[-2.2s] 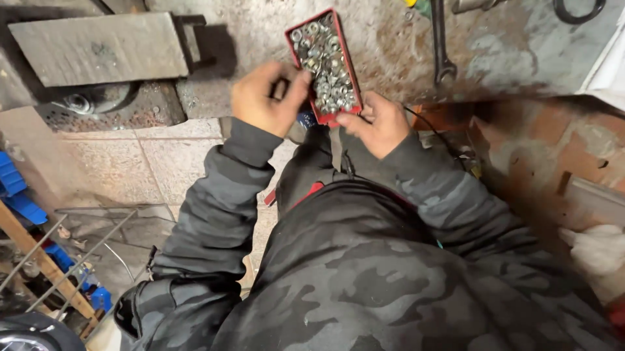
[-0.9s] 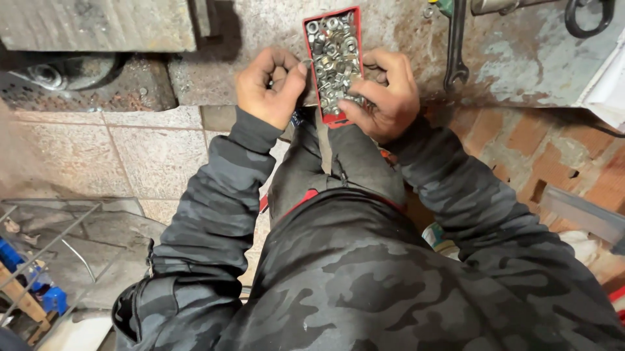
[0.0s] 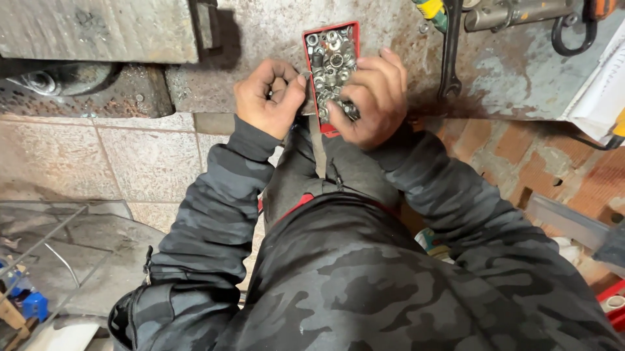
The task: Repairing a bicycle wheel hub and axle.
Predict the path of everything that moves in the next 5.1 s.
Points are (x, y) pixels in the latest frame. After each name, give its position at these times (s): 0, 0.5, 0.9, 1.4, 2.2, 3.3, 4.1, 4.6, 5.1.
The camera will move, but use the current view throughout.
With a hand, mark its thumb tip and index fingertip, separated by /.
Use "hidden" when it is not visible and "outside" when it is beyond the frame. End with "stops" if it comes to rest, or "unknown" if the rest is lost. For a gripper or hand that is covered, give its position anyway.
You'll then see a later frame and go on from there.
left hand: (300, 77)/(292, 82) (301, 80)/(293, 86) (302, 81)/(294, 86) (299, 81)/(292, 85) (300, 81)/(292, 86) (299, 83)/(291, 86) (299, 84)/(290, 87) (301, 84)/(296, 87) (337, 103)/(331, 75)
right hand: (331, 101)/(346, 90) (322, 101)/(348, 62) (322, 95)/(348, 48) (324, 82)/(349, 44) (326, 81)/(345, 65) (315, 90)/(329, 51) (336, 68)/(343, 44) (365, 89)/(373, 80) (345, 82)/(351, 67)

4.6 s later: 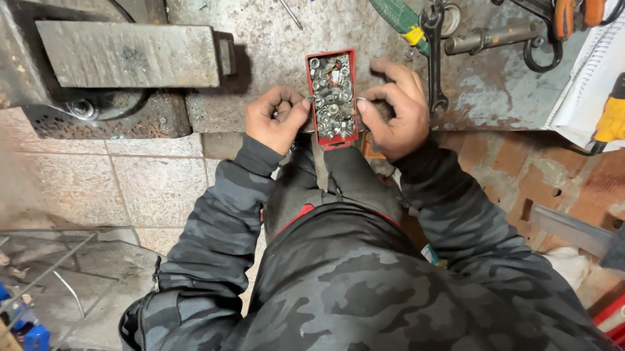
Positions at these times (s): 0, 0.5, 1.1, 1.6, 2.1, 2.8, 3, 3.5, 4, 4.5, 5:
thin metal ring: hidden hidden hidden hidden hidden (348, 60) (349, 55) (349, 53) (353, 47) stops
left hand: (305, 103)/(300, 106) (337, 118)/(331, 94) (339, 117)/(329, 96) (336, 120)/(324, 82) (329, 117)/(319, 84) (333, 113)/(321, 73) (334, 100)/(321, 67) (342, 124)/(329, 98) (331, 66)/(307, 60) (338, 110)/(324, 91) (330, 104)/(333, 90)
right hand: (361, 105)/(368, 97) (344, 100)/(348, 87) (346, 101)/(347, 87) (343, 99)/(346, 87) (342, 92)/(349, 78) (344, 63)/(351, 52) (346, 60)/(354, 50) (349, 55)/(356, 48) (350, 52)/(355, 40) stops

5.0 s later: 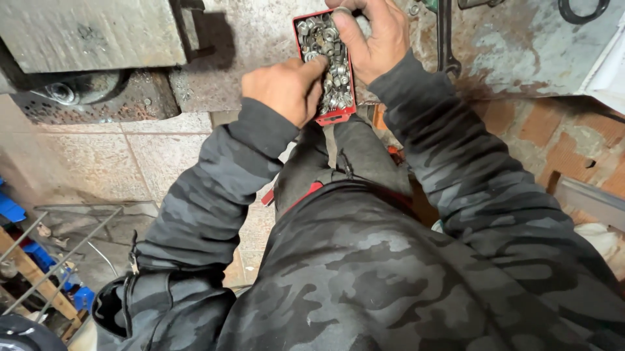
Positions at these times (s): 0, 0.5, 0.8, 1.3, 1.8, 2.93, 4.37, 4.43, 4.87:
thin metal ring: (341, 12) (341, 10) (340, 14) (341, 15) (378, 43) hidden hidden hidden hidden
small silver flange nut: hidden hidden (311, 75) (300, 87) (288, 100) hidden hidden hidden hidden
left hand: (320, 79)/(323, 63) (326, 65)/(317, 60) (300, 78)/(310, 76) (279, 91)/(288, 94) (289, 105)/(294, 109) (313, 101)/(300, 101) stops
right hand: (337, 13)/(340, 2) (339, 14)/(342, 2) (338, 18)/(341, 6) (341, 18)/(347, 10) (375, 50)/(381, 29) (330, 72)/(331, 19) unknown

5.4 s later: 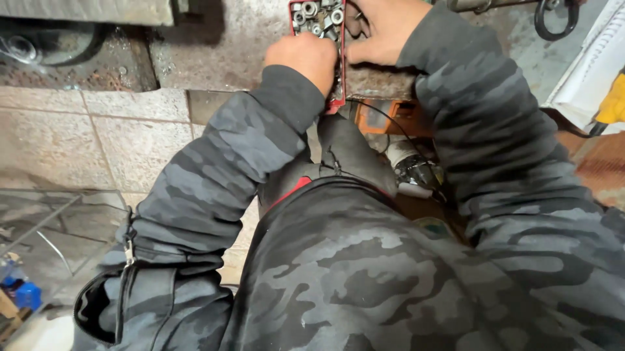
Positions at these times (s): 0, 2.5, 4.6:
red plastic tray of nuts and washers: (318, 47) (330, 58) (324, 65)
left hand: (322, 58)/(319, 58) (285, 123)/(291, 122) (316, 100)/(296, 93)
right hand: (346, 54)/(353, 22) (362, 23)/(366, 28) unknown

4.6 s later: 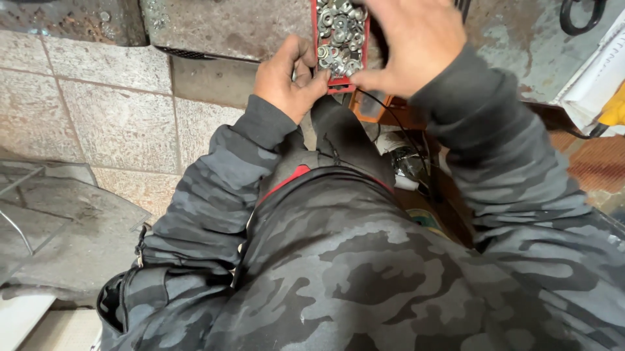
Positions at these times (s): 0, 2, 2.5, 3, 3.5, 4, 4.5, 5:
red plastic tray of nuts and washers: (341, 34) (338, 31) (347, 29) stops
left hand: (326, 74)/(306, 64) (324, 90)/(300, 69) (338, 91)/(359, 70) (330, 78)/(352, 48) (341, 83)/(335, 67) (344, 80)/(354, 28) (363, 84)/(365, 34) (358, 69)/(361, 8)

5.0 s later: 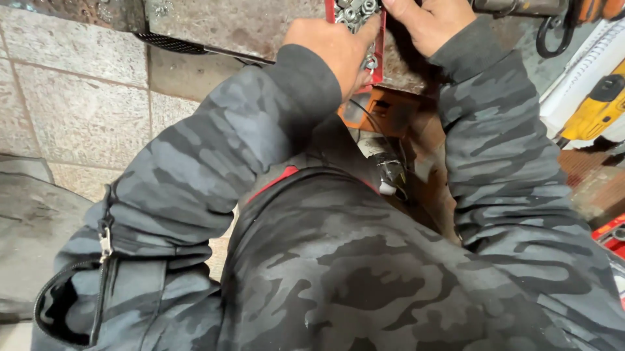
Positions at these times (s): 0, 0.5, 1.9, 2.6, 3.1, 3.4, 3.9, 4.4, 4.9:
red plastic tray of nuts and washers: (356, 31) (356, 31) (355, 26) (360, 21) (369, 30) stops
left hand: (363, 75)/(371, 16) (366, 65)/(355, 36) (353, 42)/outside (355, 68)/(360, 18) (352, 50)/outside (369, 56)/(376, 18) (369, 52)/(379, 3) (374, 33)/outside (361, 47)/(357, 34)

